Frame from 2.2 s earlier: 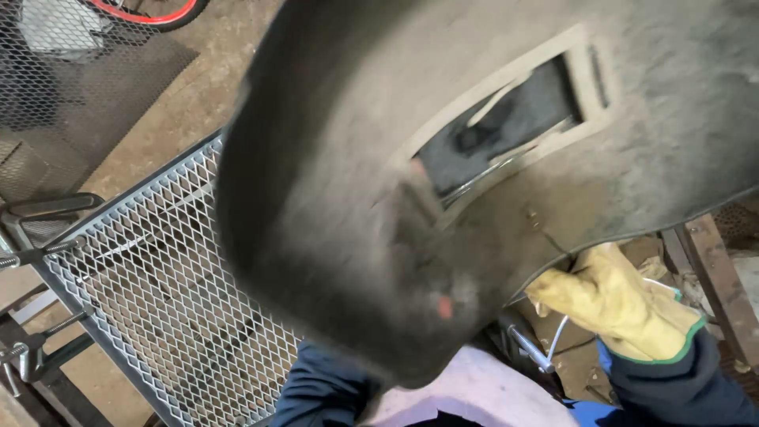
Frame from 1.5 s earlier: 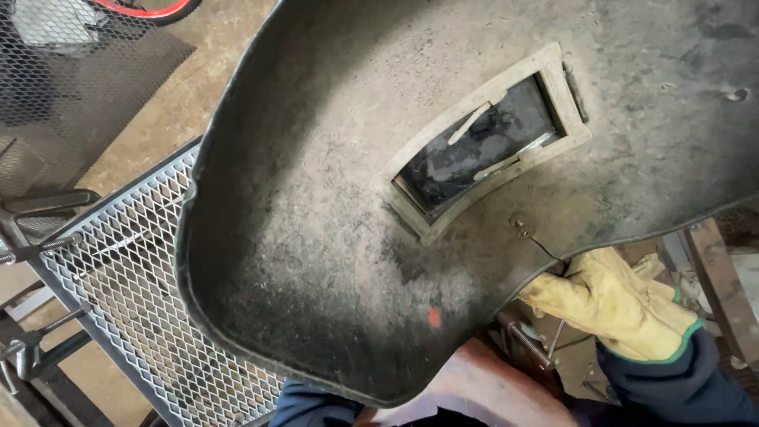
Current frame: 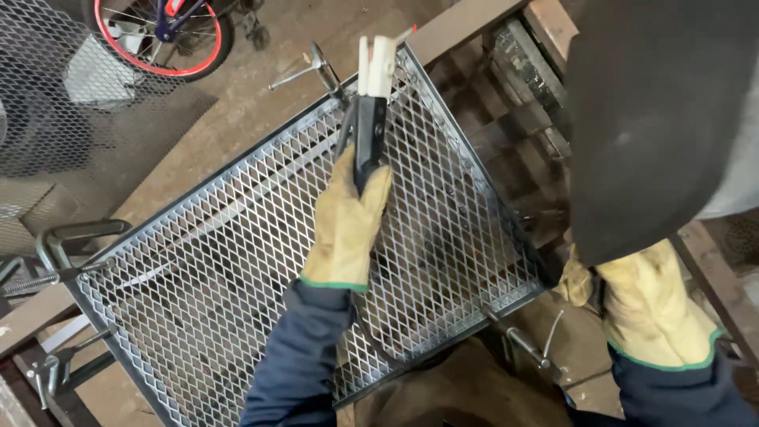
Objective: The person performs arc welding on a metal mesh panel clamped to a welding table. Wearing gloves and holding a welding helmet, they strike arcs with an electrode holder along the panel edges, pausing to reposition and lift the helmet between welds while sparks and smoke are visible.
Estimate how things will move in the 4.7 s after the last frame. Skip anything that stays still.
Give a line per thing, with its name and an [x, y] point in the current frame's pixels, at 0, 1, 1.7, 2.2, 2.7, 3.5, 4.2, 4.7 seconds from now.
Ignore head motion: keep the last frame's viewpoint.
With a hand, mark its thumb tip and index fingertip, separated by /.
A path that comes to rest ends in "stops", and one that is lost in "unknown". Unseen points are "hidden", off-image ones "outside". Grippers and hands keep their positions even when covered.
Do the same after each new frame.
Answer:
handheld welding shield: [670, 119] [566, 132] [481, 155] [486, 156] [571, 131] [552, 321] [305, 209] [288, 196]
black and white electrode holder: [370, 119] [378, 119] hidden hidden [375, 127] [39, 365] [156, 282] [184, 259]
left hand: [388, 174]/[358, 143] [393, 165]/[373, 141] [402, 165]/[386, 143] [413, 162]/[392, 139] [388, 178]/[359, 153] [93, 413]/[120, 384] [177, 316]/[180, 299] [200, 294]/[192, 281]
right hand: [572, 289]/[570, 288] [542, 285]/[543, 289] [514, 276]/[511, 252] [512, 274]/[505, 241] [561, 271]/[558, 273] [516, 361]/[508, 358] [309, 347]/[318, 336] [280, 317]/[288, 314]

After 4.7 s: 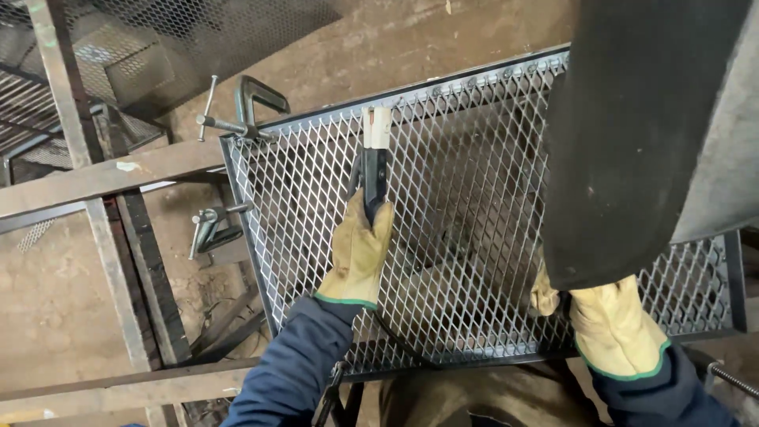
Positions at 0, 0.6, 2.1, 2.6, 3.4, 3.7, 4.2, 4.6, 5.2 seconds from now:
handheld welding shield: [652, 130] [534, 156] [499, 175] [618, 132] [474, 186] [453, 194] [455, 195] [453, 196] [504, 165]
black and white electrode holder: [375, 164] hidden hidden [353, 169] hidden hidden hidden hidden hidden
left hand: [383, 205]/[367, 189] [372, 205]/[370, 187] [352, 204]/[338, 189] [369, 212]/[347, 194] [340, 203]/[342, 205] [344, 205]/[358, 208] [361, 214]/[382, 215] [365, 205]/[385, 202] [354, 213]/[365, 207]
right hand: [556, 263]/[538, 261] [519, 294]/[512, 300] [500, 303]/[495, 292] [525, 278]/[519, 278] [484, 309]/[484, 304] [478, 316]/[482, 308] [480, 317]/[479, 304] [475, 315]/[477, 308] [497, 294]/[493, 295]

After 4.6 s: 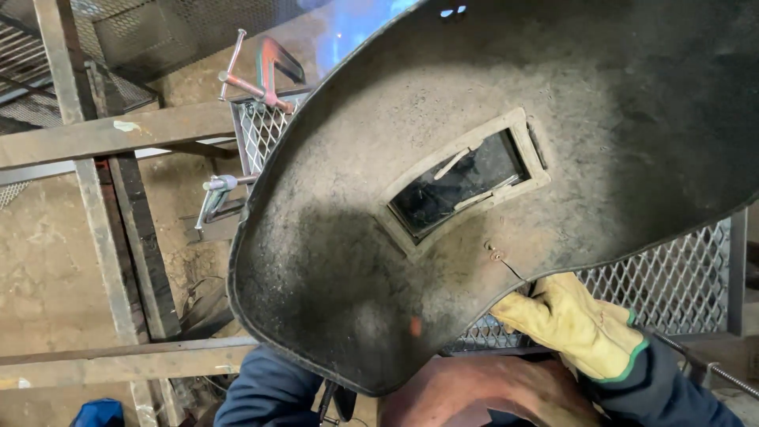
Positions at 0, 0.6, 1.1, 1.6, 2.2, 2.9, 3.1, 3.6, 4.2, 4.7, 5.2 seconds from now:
handheld welding shield: [474, 178] [532, 149] [671, 186] [646, 284] [595, 154] [555, 132] [554, 131] [536, 138] [414, 163] [419, 162] [422, 162]
black and white electrode holder: hidden hidden [367, 290] outside [306, 144] [334, 142] [330, 142] [326, 142] hidden hidden hidden
left hand: [372, 186]/[392, 184] [361, 193]/[372, 188] [375, 391]/[372, 343] outside/[83, 377] [318, 203]/[302, 177] [341, 187]/[323, 163] [339, 189]/[317, 165] [332, 183]/[321, 165] [332, 253]/[326, 218] [331, 237]/[320, 195] [324, 204]/[320, 175]
right hand: [490, 300]/[489, 293] [514, 280]/[507, 281] [590, 306]/[566, 286] [530, 382]/[518, 360] [502, 276]/[499, 276] [482, 234]/[468, 233] [480, 234]/[467, 230] [461, 246]/[457, 250] [410, 277]/[418, 279] [414, 278]/[420, 272] [416, 279]/[420, 275]

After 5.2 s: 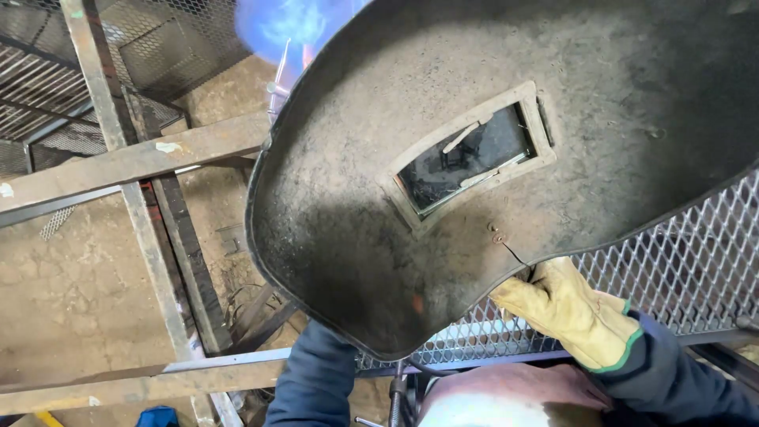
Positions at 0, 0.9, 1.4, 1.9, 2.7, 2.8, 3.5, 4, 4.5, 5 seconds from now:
handheld welding shield: [486, 160] [636, 115] [593, 124] [490, 145] [449, 171] [449, 171] [451, 171] [603, 104] [603, 102] [581, 171]
black and white electrode holder: hidden [340, 155] [349, 151] hidden hidden hidden hidden [320, 177] [323, 178] [289, 366]
left hand: [375, 212]/[368, 182] [354, 205]/[342, 183] [365, 197]/[335, 180] [360, 195]/[342, 179] [353, 189]/[340, 178] [353, 190]/[340, 178] [359, 206]/[338, 188] [343, 225]/[323, 206] [345, 228]/[334, 210] outside/[356, 397]
right hand: [492, 287]/[492, 281] [569, 247]/[539, 240] [535, 246]/[526, 265] [500, 278]/[494, 279] [471, 291]/[474, 284] [472, 291]/[475, 284] [480, 295]/[479, 288] [526, 227]/[521, 230] [523, 217]/[517, 225] [533, 271]/[531, 262]

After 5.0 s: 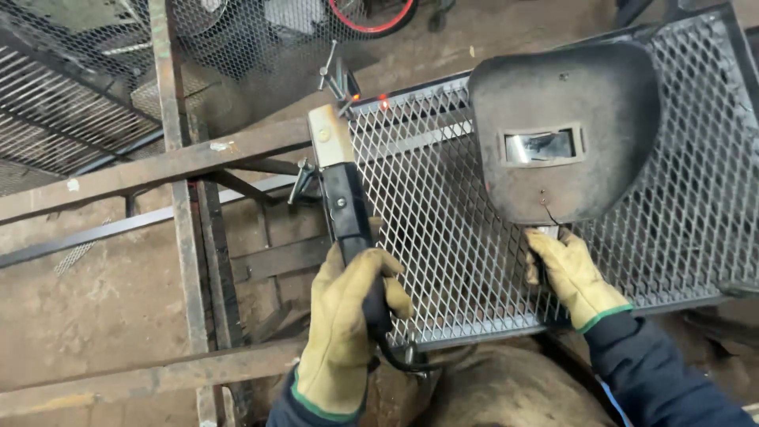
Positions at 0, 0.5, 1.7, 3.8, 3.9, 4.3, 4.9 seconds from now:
handheld welding shield: [560, 136] [565, 144] [547, 173] stops
black and white electrode holder: [344, 208] [422, 381] outside hidden outside outside outside
left hand: [362, 262]/[390, 255] outside outside unknown
right hand: [531, 231]/[530, 230] [546, 267]/[534, 256] outside outside outside outside outside

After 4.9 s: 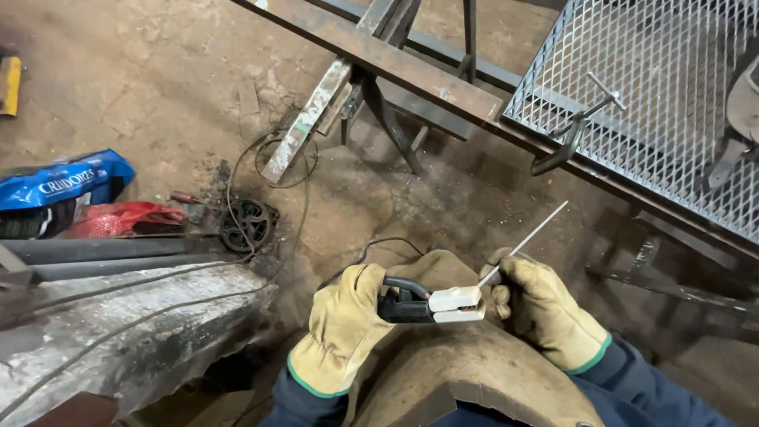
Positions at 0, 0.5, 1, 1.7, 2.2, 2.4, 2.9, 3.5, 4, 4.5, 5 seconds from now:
handheld welding shield: [742, 113] [742, 113] [742, 113] [742, 113] [742, 113] [742, 113] outside outside outside outside outside
black and white electrode holder: [421, 306] [398, 315] [376, 329] [379, 305] [352, 211] [371, 168] [445, 97] outside outside outside outside
long welding electrode rod: [522, 243] [502, 260] [484, 284] [502, 288] [425, 128] [457, 55] [538, 19] outside outside outside outside
left hand: [399, 311]/[380, 271] [374, 314]/[360, 281] [353, 321]/[346, 296] [376, 314]/[368, 270] [379, 232]/[376, 233] [405, 181]/[400, 190] [468, 120]/[456, 114] [564, 13]/[540, 12] [582, 11]/outside [570, 11]/[547, 4] outside
right hand: [511, 259]/[492, 267] [497, 272]/[484, 272] [475, 299]/[463, 296] [482, 304]/[457, 300] [631, 222]/[623, 219] [718, 170]/[755, 175] [730, 150]/[754, 163] outside/[757, 84] outside outside outside/[748, 10]

